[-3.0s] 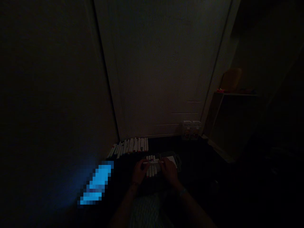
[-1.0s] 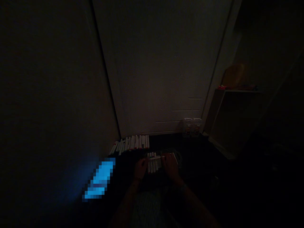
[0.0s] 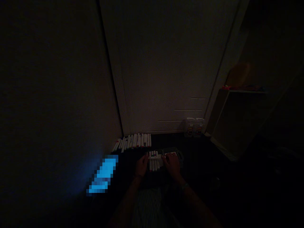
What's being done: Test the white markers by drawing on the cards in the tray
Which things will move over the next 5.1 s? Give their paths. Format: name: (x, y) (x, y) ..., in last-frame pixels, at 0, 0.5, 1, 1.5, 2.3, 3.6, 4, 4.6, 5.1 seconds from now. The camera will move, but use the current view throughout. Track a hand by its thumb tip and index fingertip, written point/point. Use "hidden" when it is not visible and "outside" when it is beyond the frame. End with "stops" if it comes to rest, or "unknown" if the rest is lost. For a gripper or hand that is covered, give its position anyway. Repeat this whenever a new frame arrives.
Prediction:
left hand: (149, 155)/(151, 158) (149, 156)/(150, 156) (149, 156)/(151, 156) (150, 156)/(151, 157) (148, 155)/(149, 155) (153, 159)/(155, 156) (156, 160)/(158, 155) (157, 162)/(160, 155) (157, 162)/(161, 155)
right hand: (164, 157)/(166, 159) (167, 155)/(166, 157) (167, 155)/(166, 158) (166, 155)/(166, 157) (167, 156)/(165, 154) (161, 164)/(159, 161) (161, 163)/(160, 158) (161, 164)/(161, 153) (161, 163)/(162, 152)

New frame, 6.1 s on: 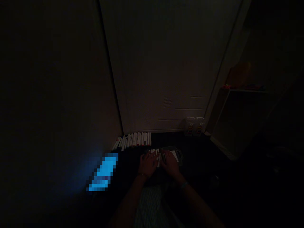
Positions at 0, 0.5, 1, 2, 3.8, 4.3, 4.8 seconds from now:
white marker: (120, 143) (120, 143) (120, 143) (120, 143) (120, 143) (123, 134) (126, 125)
left hand: (157, 160)/(160, 154) (158, 161)/(160, 158) (158, 161)/(160, 158) (155, 158)/(157, 155) (125, 144)/(122, 145) unknown

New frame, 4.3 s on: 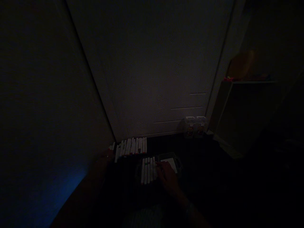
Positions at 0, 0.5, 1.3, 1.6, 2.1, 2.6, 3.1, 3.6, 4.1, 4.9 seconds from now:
white marker: (116, 142) (117, 131) (154, 164) (158, 164) (159, 165) (159, 165) (157, 164) (153, 165) (155, 162) (154, 163)
right hand: (160, 169)/(157, 164) (160, 171)/(159, 164) (157, 172)/(156, 166) (159, 171)/(157, 165) (159, 173)/(155, 169) (159, 168)/(156, 165) (154, 174)/(152, 171) (156, 171)/(152, 167) (161, 168)/(159, 166) (160, 168)/(159, 168)

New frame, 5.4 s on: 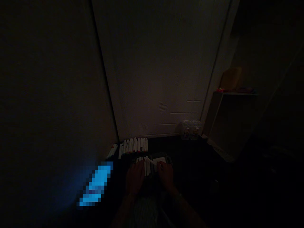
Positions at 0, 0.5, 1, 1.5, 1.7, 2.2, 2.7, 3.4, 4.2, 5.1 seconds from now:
white marker: (153, 162) (152, 170) (152, 170) (152, 169) (151, 166) (153, 165) (152, 165) (151, 165) stops
left hand: (143, 168)/(146, 161) (146, 170)/(148, 165) (148, 170)/(149, 169) (145, 169)/(147, 168) (143, 168)/(145, 167) (145, 167)/(145, 165) (143, 166)/(144, 164) stops

